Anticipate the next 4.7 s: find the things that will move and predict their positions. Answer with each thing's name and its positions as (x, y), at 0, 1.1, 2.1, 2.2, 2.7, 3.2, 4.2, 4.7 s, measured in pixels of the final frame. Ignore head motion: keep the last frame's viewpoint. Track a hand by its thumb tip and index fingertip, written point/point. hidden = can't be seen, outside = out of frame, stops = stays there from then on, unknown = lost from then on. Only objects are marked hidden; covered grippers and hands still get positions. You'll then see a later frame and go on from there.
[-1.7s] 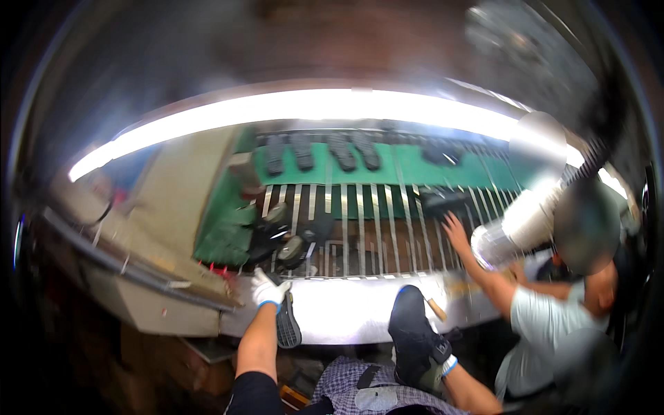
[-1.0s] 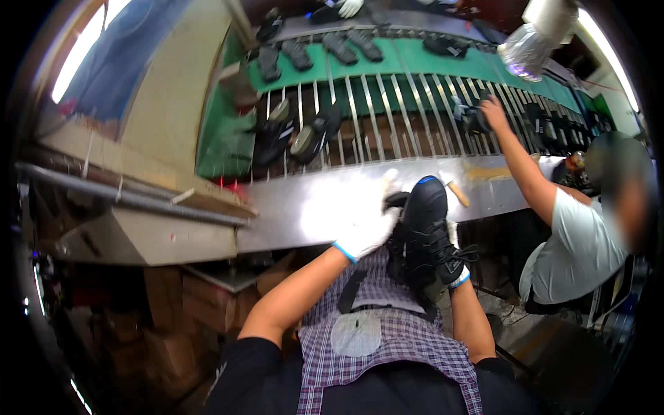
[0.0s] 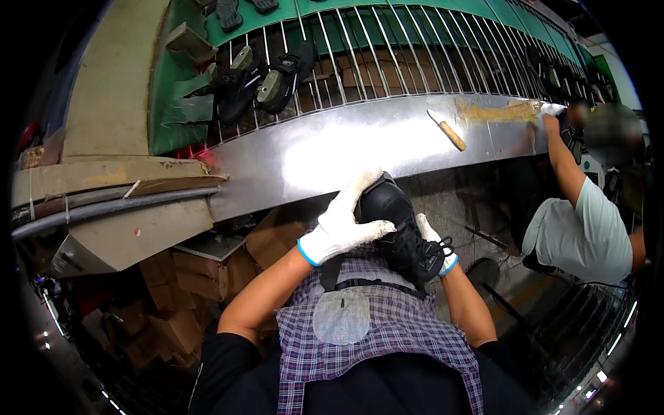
black sneaker upper on a last: (400, 230) (394, 198) (436, 125) (437, 127) (402, 134) (336, 132) (291, 136) (285, 157)
gray and black rubber outsole: (371, 192) (378, 103) (383, 86) (388, 85) (380, 78) (295, 76) (344, 93) (313, 112)
left hand: (390, 234)/(373, 170) (427, 184)/(443, 66) (389, 69)/(408, 26) (391, 70)/(413, 27) (363, 121)/(364, 50) (279, 136)/(220, 59) (267, 20)/(293, 24) (215, 71)/(237, 73)
right hand: (415, 215)/(391, 219) (430, 174)/(400, 165) (466, 51)/(431, 8) (477, 60)/(441, 7) (439, 55)/(407, 14) (358, 42)/(323, 56) (336, 59)/(331, 50) (316, 98)/(309, 75)

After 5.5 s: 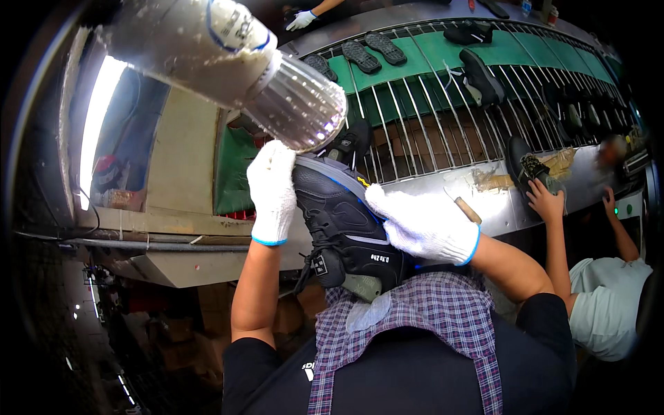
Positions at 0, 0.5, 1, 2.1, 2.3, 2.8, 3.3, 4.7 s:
black sneaker upper on a last: (344, 230) (338, 235) (403, 220) (409, 217) (407, 217) (411, 225) (410, 218) (359, 195)
gray and black rubber outsole: (371, 197) (362, 204) (372, 208) (365, 191) (387, 185) (394, 200) (392, 189) (409, 190)
left hand: (284, 146)/(300, 148) (275, 162)/(290, 162) (332, 162)/(365, 161) (354, 196)/(375, 166) (375, 213)/(374, 167) (362, 241)/(370, 188) (367, 258)/(378, 205) (362, 217)/(350, 176)
right hand: (392, 226)/(369, 193) (387, 235)/(369, 197) (414, 120)/(397, 112) (424, 100)/(411, 113) (415, 101)/(405, 119) (444, 99)/(431, 113) (448, 108)/(425, 120) (437, 185)/(427, 171)

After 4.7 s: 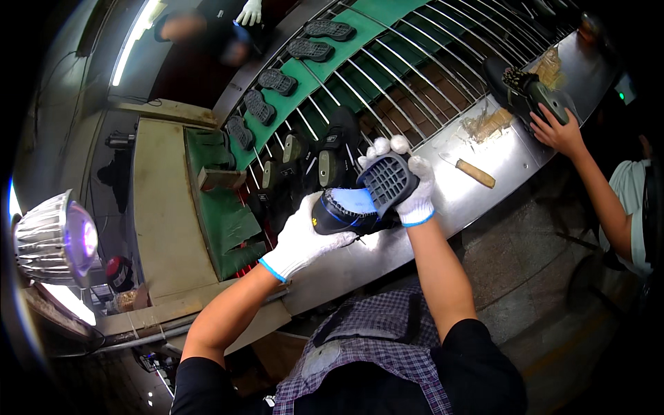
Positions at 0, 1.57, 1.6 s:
black sneaker upper on a last: (340, 212) (417, 244) (417, 245)
gray and black rubber outsole: (388, 185) (428, 216) (428, 219)
left hand: (352, 236)/(323, 193) (425, 281)/(418, 240) (423, 283)/(418, 242)
right hand: (420, 162)/(401, 150) (443, 220)/(441, 208) (440, 225)/(441, 210)

